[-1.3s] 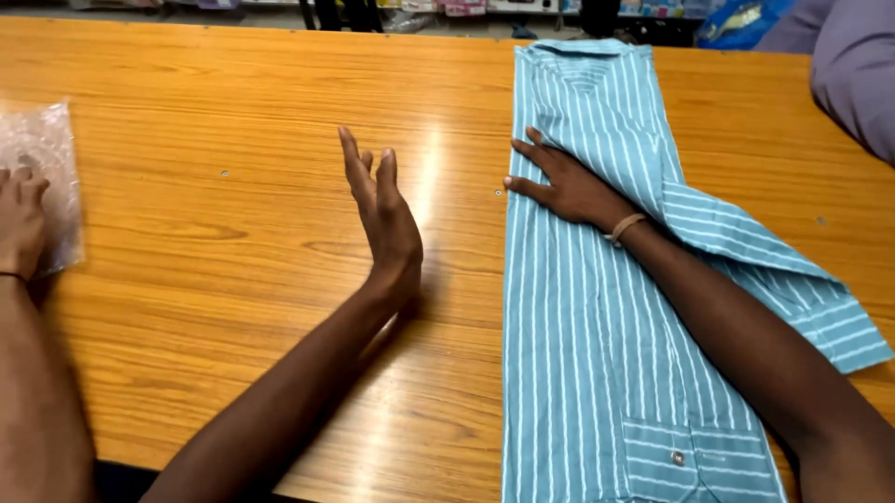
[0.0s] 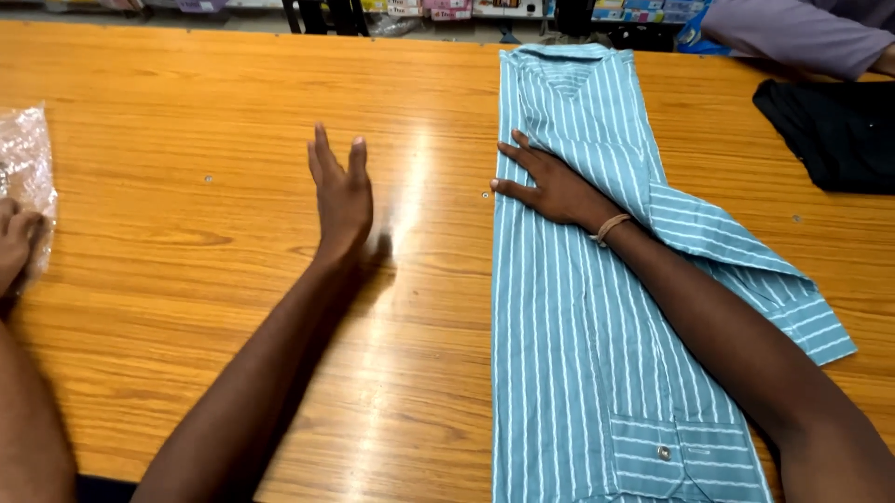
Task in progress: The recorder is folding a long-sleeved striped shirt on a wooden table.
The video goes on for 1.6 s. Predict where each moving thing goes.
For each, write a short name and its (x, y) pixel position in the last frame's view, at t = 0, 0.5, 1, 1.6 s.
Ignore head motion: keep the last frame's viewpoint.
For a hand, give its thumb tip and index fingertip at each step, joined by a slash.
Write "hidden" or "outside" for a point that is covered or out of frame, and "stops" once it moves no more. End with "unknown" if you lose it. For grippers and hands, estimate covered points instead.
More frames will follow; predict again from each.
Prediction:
left hand: (379, 143)/(333, 117) (471, 232)/(459, 191) (576, 409)/(607, 331) (537, 279)/(543, 267)

